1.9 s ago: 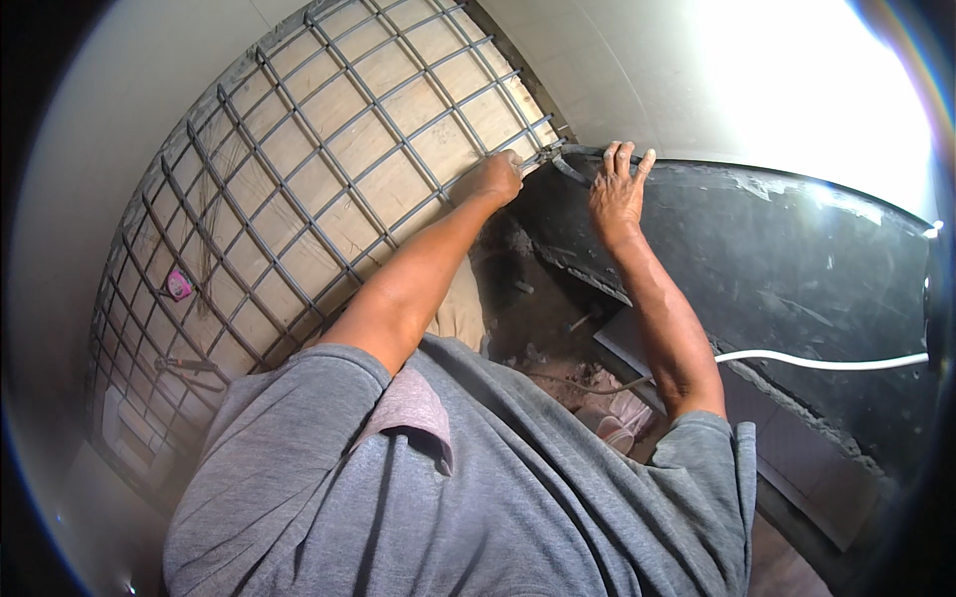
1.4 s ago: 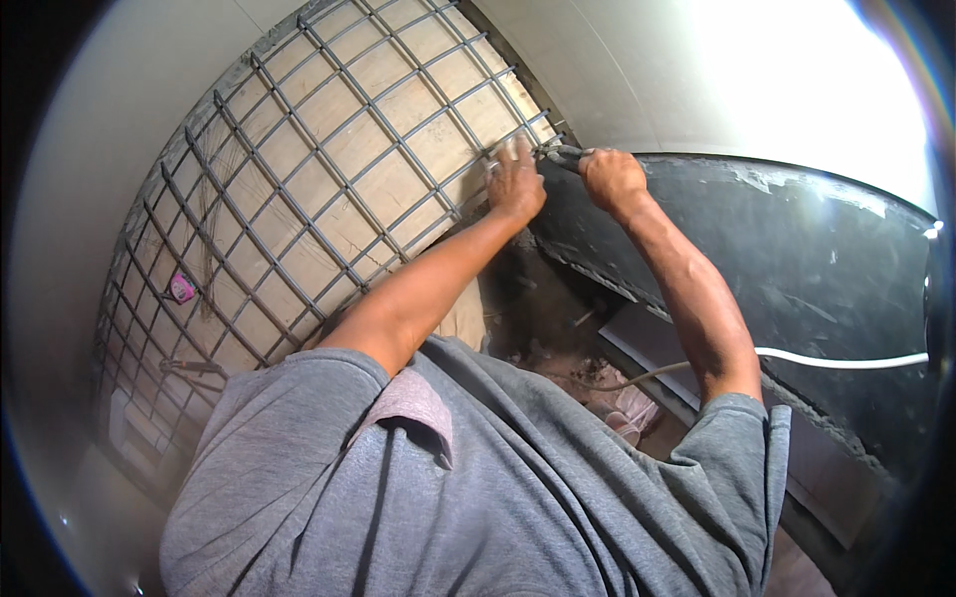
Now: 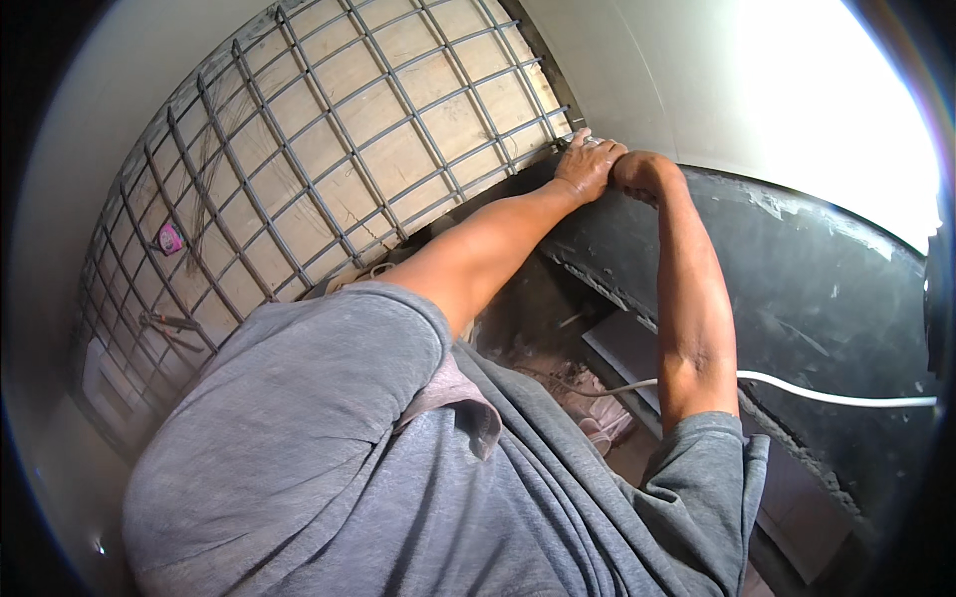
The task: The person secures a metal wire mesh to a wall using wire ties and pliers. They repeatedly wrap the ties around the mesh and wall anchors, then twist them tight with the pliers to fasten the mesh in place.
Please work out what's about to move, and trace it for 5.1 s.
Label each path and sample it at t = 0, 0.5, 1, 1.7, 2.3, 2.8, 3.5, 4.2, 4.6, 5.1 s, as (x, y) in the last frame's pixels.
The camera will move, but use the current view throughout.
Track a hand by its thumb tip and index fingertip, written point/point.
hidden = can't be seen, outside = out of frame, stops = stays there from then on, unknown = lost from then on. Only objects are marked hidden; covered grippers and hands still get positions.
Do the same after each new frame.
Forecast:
long dark-handled pincer pliers: (596, 149) (608, 180) (601, 150) (618, 178) (606, 191) (611, 186) (609, 161) (609, 175) (614, 178) (609, 170)
left hand: (603, 167)/(620, 148) (599, 188)/(618, 161) (608, 164)/(614, 146) (607, 179)/(618, 165) (601, 183)/(615, 174) (604, 186)/(621, 176) (602, 171)/(610, 169) (607, 176)/(623, 161) (609, 176)/(625, 160) (604, 172)/(620, 153)
right hand: (621, 180)/(621, 188) (616, 195)/(621, 193) (620, 161)/(624, 161) (617, 198)/(627, 199) (613, 205)/(618, 207) (622, 201)/(626, 205) (622, 175)/(624, 181) (619, 189)/(618, 192) (620, 201)/(622, 203) (622, 179)/(623, 182)

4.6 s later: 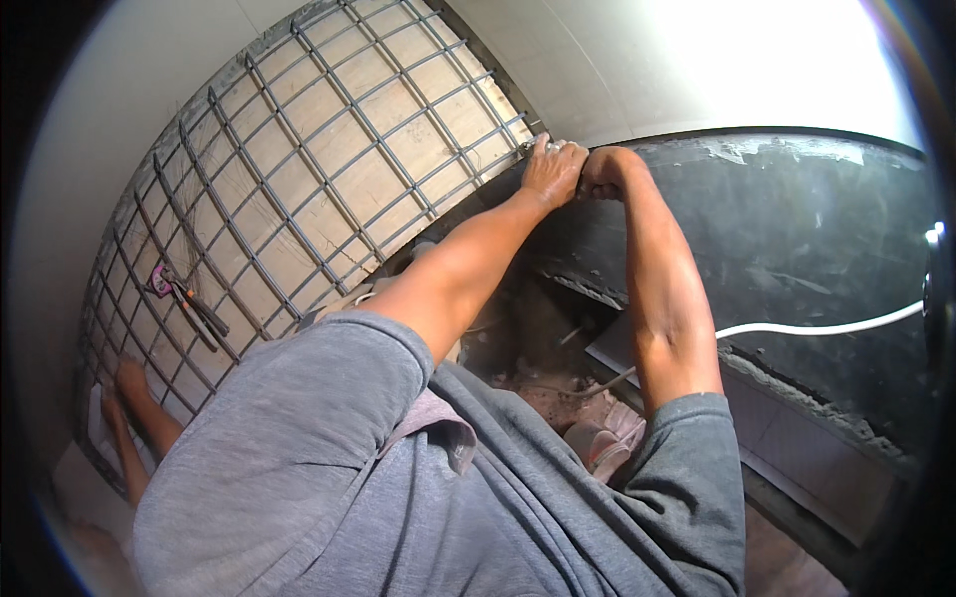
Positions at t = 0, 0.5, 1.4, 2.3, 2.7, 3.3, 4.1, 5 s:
long dark-handled pincer pliers: (577, 170) (571, 164) (571, 185) (563, 193) (539, 200) (554, 175) (564, 182) (514, 243)
left hand: (571, 169)/(584, 151) (567, 168)/(578, 145) (565, 198)/(583, 177) (557, 200)/(576, 183) (532, 185)/(526, 184) (536, 157)/(530, 171) (570, 159)/(572, 167) (516, 190)/(508, 210)
right hand: (587, 192)/(589, 193) (584, 170)/(586, 173) (568, 209)/(575, 215) (559, 218)/(565, 221) (554, 201)/(541, 208) (568, 179)/(569, 190) (580, 216)/(582, 216) (509, 272)/(507, 272)

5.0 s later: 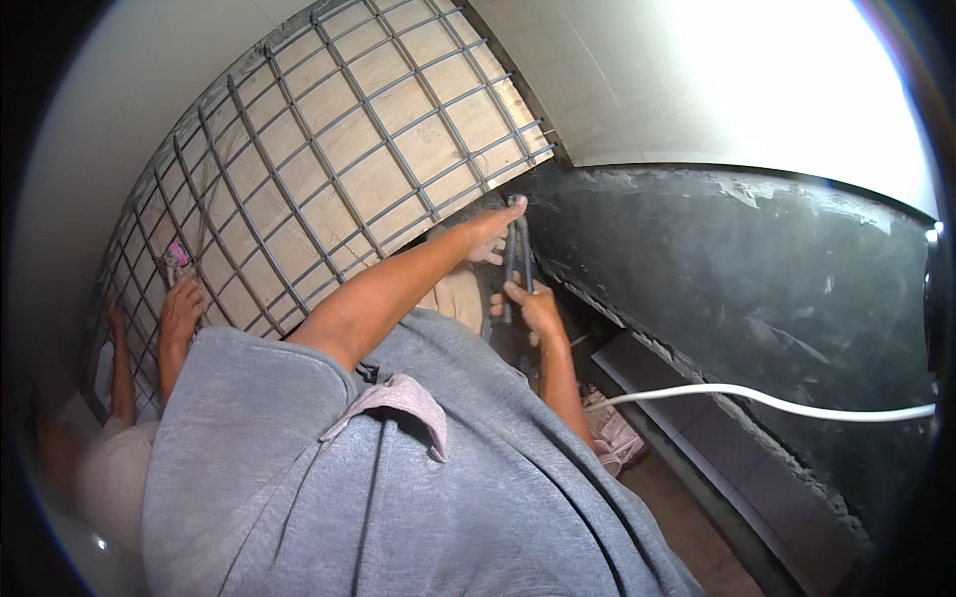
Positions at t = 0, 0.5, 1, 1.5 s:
long dark-handled pincer pliers: (517, 254) (451, 268) (541, 203) (562, 198)
left hand: (525, 201)/(517, 218) (449, 220)/(456, 225) (419, 236)/(413, 231) (299, 351)/(294, 345)
right hand: (507, 283)/(506, 282) (451, 326)/(458, 293) (539, 243)/(533, 251) (571, 227)/(564, 234)

